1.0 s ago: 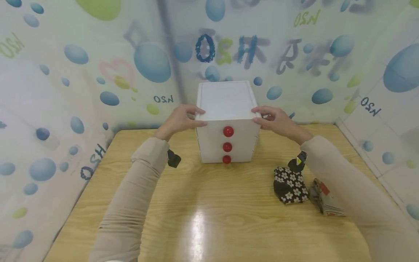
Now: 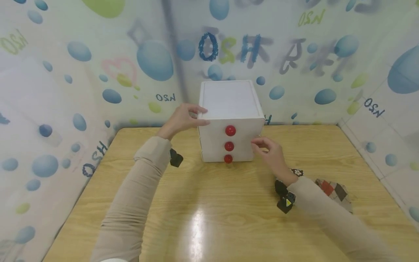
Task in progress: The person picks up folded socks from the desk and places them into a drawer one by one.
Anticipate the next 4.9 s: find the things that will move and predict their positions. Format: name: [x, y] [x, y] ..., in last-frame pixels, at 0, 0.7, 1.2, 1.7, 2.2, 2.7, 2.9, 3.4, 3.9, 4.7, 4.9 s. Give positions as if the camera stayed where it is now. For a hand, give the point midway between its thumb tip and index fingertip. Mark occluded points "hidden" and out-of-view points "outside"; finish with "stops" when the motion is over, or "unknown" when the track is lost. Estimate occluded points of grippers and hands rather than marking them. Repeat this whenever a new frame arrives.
white drawer with red knob: [229, 146] [229, 146] [229, 146] [229, 148] [230, 156] [232, 165] [233, 169] [233, 177] [234, 183] stops
right hand: [249, 143] [228, 146] [227, 146] [227, 149] [229, 161] [230, 172] [231, 176] [231, 186] [231, 192] [233, 195] [235, 196]

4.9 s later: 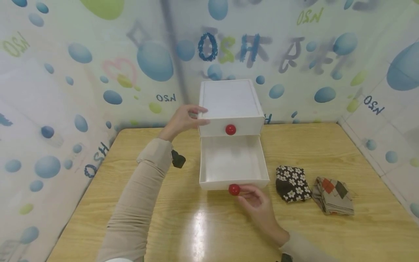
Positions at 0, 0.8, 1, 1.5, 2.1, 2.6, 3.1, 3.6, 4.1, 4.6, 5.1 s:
right hand: [236, 194] [274, 179] [283, 169] [286, 166] [288, 167] [287, 170] stops

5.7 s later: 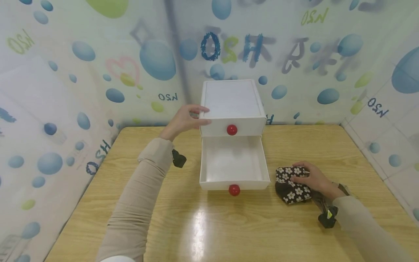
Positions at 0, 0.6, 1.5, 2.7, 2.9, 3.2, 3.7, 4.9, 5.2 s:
folded dark floral socks: [293, 185] [291, 184] [295, 169] [261, 148] [254, 152] [245, 152] [238, 156] [226, 158] [223, 159]
right hand: [289, 171] [289, 170] [294, 154] [256, 132] [248, 135] [239, 137] [233, 142] [226, 143] [224, 145]

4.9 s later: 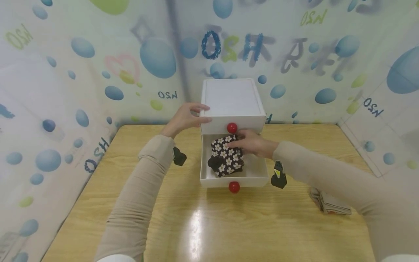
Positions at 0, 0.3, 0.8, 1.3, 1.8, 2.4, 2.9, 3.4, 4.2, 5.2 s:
right hand: [226, 141] [224, 143] [226, 144] [228, 145] [234, 144] [236, 144] [237, 155] [233, 176] [236, 194] [234, 192]

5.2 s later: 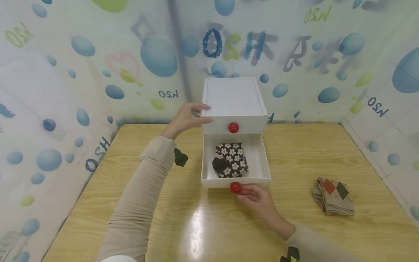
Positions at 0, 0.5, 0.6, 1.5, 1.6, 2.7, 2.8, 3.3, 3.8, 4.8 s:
white drawer with red knob: [236, 182] [236, 182] [236, 182] [235, 179] [235, 178] [233, 155] [232, 153] [232, 145] stops
right hand: [235, 193] [235, 193] [235, 193] [233, 190] [233, 189] [231, 162] [231, 159] [230, 148] [230, 144] [231, 145]

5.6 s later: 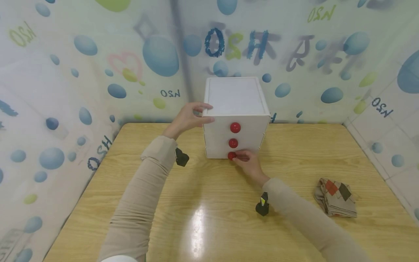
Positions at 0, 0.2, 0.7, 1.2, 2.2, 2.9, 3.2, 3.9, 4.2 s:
white drawer with red knob: [232, 154] [232, 154] [232, 154] [231, 155] [232, 155] [232, 155] [232, 160] [234, 174] [235, 179]
right hand: [231, 156] [231, 156] [230, 156] [229, 156] [230, 157] [229, 158] [230, 164] [233, 179] [233, 186]

